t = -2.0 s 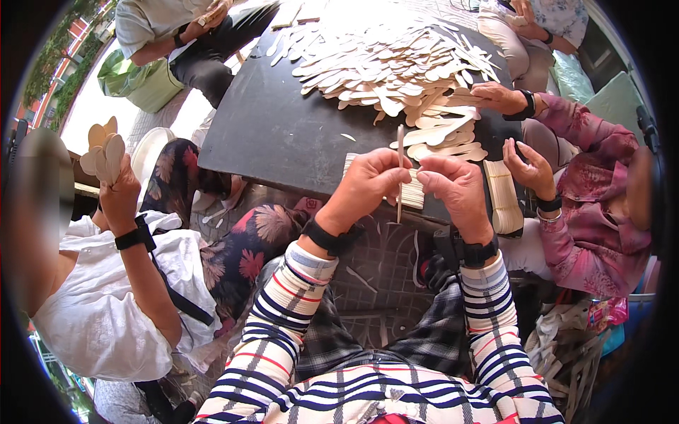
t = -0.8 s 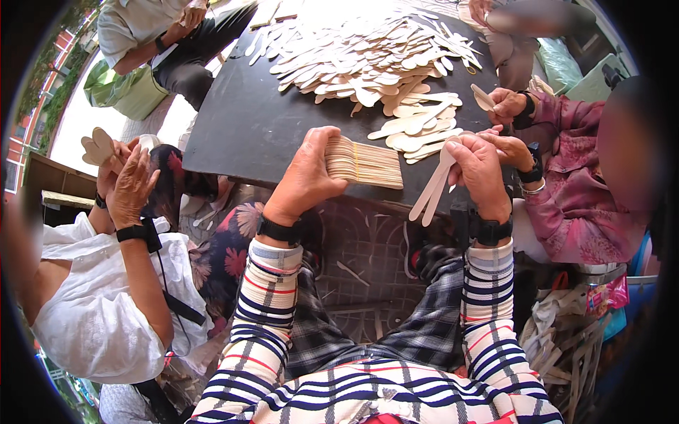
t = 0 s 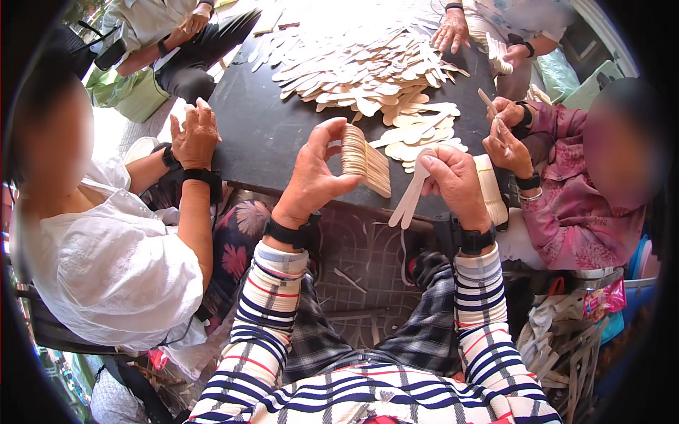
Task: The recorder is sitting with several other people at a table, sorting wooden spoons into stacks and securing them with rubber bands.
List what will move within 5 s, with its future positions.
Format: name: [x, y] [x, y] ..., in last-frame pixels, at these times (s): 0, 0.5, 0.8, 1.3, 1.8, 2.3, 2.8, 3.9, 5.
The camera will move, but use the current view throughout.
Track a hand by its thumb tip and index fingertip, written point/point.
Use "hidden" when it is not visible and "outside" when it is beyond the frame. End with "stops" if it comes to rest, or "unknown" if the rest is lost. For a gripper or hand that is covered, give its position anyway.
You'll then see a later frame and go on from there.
rubber-banded stack of wooden spoons: [365, 161] [377, 232] [386, 332] [373, 351] [384, 342] [383, 346] [380, 344] [378, 341] [379, 361]
few loose wooden spoons: [414, 191] [453, 268] [466, 330] [398, 392] [396, 391] [395, 391] [395, 390] [391, 398] [399, 401]
left hand: [362, 176]/[347, 120] [381, 260]/[372, 177] [388, 349]/[402, 297] [375, 369]/[382, 320] [385, 359]/[394, 320] [383, 363]/[393, 324] [381, 362]/[390, 321] [378, 362]/[388, 316] [374, 383]/[395, 340]
right hand: [425, 158]/[416, 164] [480, 237]/[470, 244] [496, 308]/[486, 306] [411, 373]/[401, 373] [410, 370]/[398, 370] [407, 370]/[397, 371] [405, 371]/[395, 372] [400, 379]/[390, 377] [408, 385]/[399, 384]

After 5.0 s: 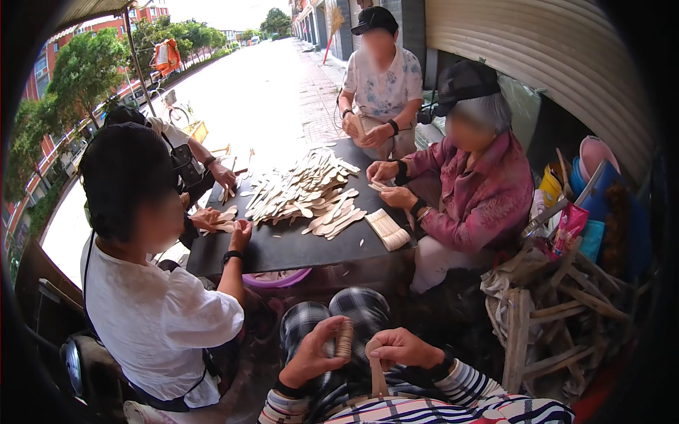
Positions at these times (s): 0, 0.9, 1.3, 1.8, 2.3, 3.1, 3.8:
rubber-banded stack of wooden spoons: [344, 339] [327, 338] [332, 337] [335, 337] [337, 335] [337, 334] hidden
left hand: [349, 359]/[344, 318] [332, 362]/[320, 316] [339, 356]/[329, 315] [340, 357]/[334, 315] stops

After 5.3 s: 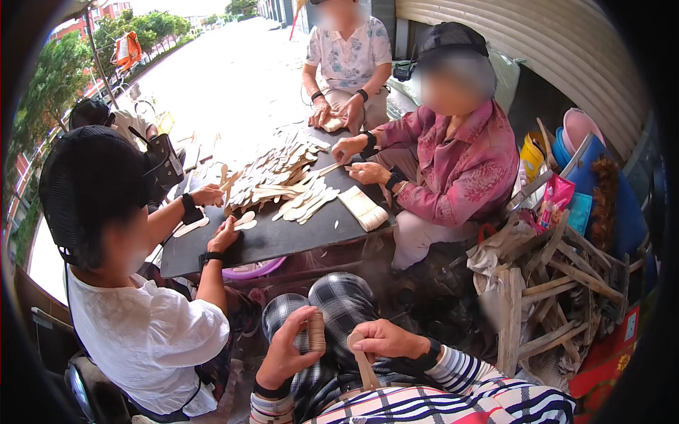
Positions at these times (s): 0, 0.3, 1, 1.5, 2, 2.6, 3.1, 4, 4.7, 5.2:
rubber-banded stack of wooden spoons: [316, 333] [322, 336] [321, 336] [320, 334] [329, 335] [309, 323] [312, 326] [313, 324] [295, 332] [296, 335]
few loose wooden spoons: [363, 361] [361, 356] [348, 345] [340, 346] [336, 346] [330, 322] [322, 345] [322, 348] [341, 318] [338, 312]
left hand: [323, 351]/[316, 310] [327, 357]/[327, 314] [326, 356]/[323, 314] [326, 351]/[315, 321] [346, 353]/[326, 337] [320, 336]/[303, 322] [323, 342]/[309, 328] [322, 345]/[312, 330] [286, 330]/[272, 325] [282, 332]/[271, 325]
right hand: [353, 345]/[351, 349] [354, 337]/[351, 340] [340, 331]/[337, 329] [336, 335]/[334, 335] [339, 335]/[336, 334] [342, 306]/[338, 306] [332, 343]/[332, 338] [337, 346]/[334, 342] [349, 306]/[344, 304] [347, 296]/[346, 298]

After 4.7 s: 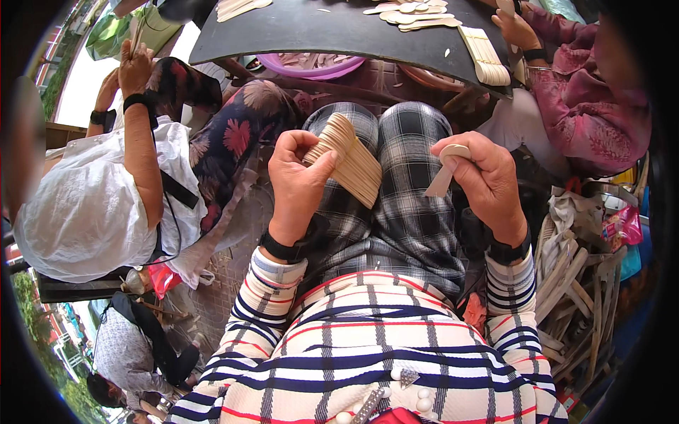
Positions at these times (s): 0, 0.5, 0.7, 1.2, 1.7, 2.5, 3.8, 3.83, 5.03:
rubber-banded stack of wooden spoons: [346, 159] [345, 165] [346, 163] [340, 168] [326, 156] [330, 161] [394, 4] [400, 6] [399, 12]
few loose wooden spoons: [446, 172] [447, 161] [452, 162] [443, 162] [441, 173] [465, 98] [383, 26] stops
left hand: [335, 152]/[317, 138] [328, 154]/[316, 138] [327, 149]/[316, 134] [316, 154]/[304, 142] [286, 133]/[286, 125] [294, 137]/[301, 130] [355, 6]/[361, 12] [363, 14]/[353, 8] [422, 36]/[395, 12]
right hand: [449, 158]/[443, 153] [456, 143]/[451, 144] [464, 138]/[457, 139] [451, 138]/[446, 143] [450, 140]/[444, 146] [485, 70]/[476, 71] outside outside outside

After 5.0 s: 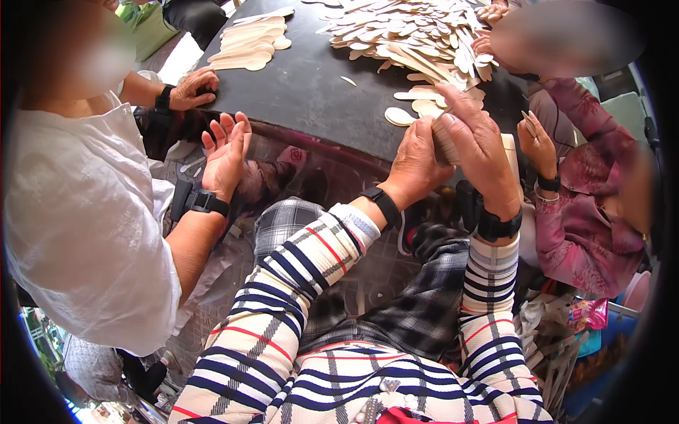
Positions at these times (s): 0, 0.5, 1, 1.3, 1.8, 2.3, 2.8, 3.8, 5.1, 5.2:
rubber-banded stack of wooden spoons: [445, 141] [435, 140] [404, 153] [400, 150] [405, 152] [394, 148] stops
rubber-banded stack of wooden spoons: [510, 154] [510, 154] [510, 154] [510, 154] [510, 154] [510, 154] [510, 154] [510, 154] [482, 184] [477, 190]
left hand: [456, 159]/[438, 125] [404, 146]/[413, 122] [375, 158]/[388, 123] [381, 179]/[398, 127] [384, 164]/[401, 130] [395, 171]/[416, 137] [395, 168]/[415, 136] [380, 168]/[369, 103] [411, 175]/[430, 144] [412, 177]/[432, 148]
right hand: [451, 119]/[443, 91] [490, 124]/[478, 104] [424, 188]/[435, 139] [400, 198]/[420, 141] [411, 195]/[428, 142] [424, 180]/[436, 145] [442, 175]/[448, 148] [461, 154]/[443, 134] [469, 180]/[470, 168] [463, 184]/[460, 173]

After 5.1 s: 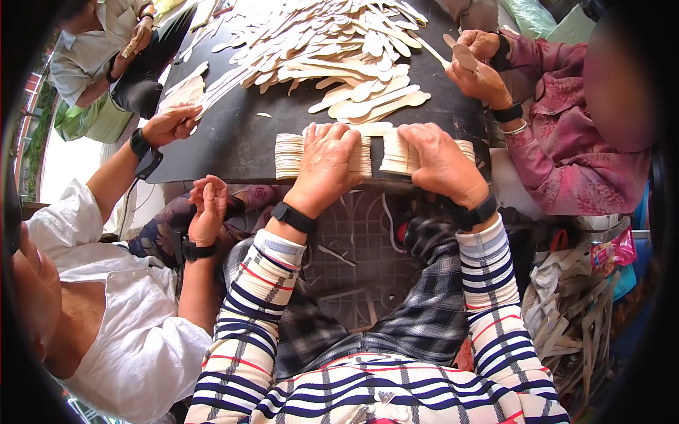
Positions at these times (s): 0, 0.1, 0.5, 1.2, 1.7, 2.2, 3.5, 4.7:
rubber-banded stack of wooden spoons: [426, 154] [425, 162] [420, 157] [421, 157] [420, 153] [420, 153] [421, 157] [467, 133]
right hand: [415, 155]/[409, 143] [411, 162]/[402, 153] [399, 162]/[394, 142] [396, 166]/[390, 144] [396, 162]/[391, 142] [396, 162]/[387, 138] [393, 168]/[397, 149] [448, 128]/[460, 117]

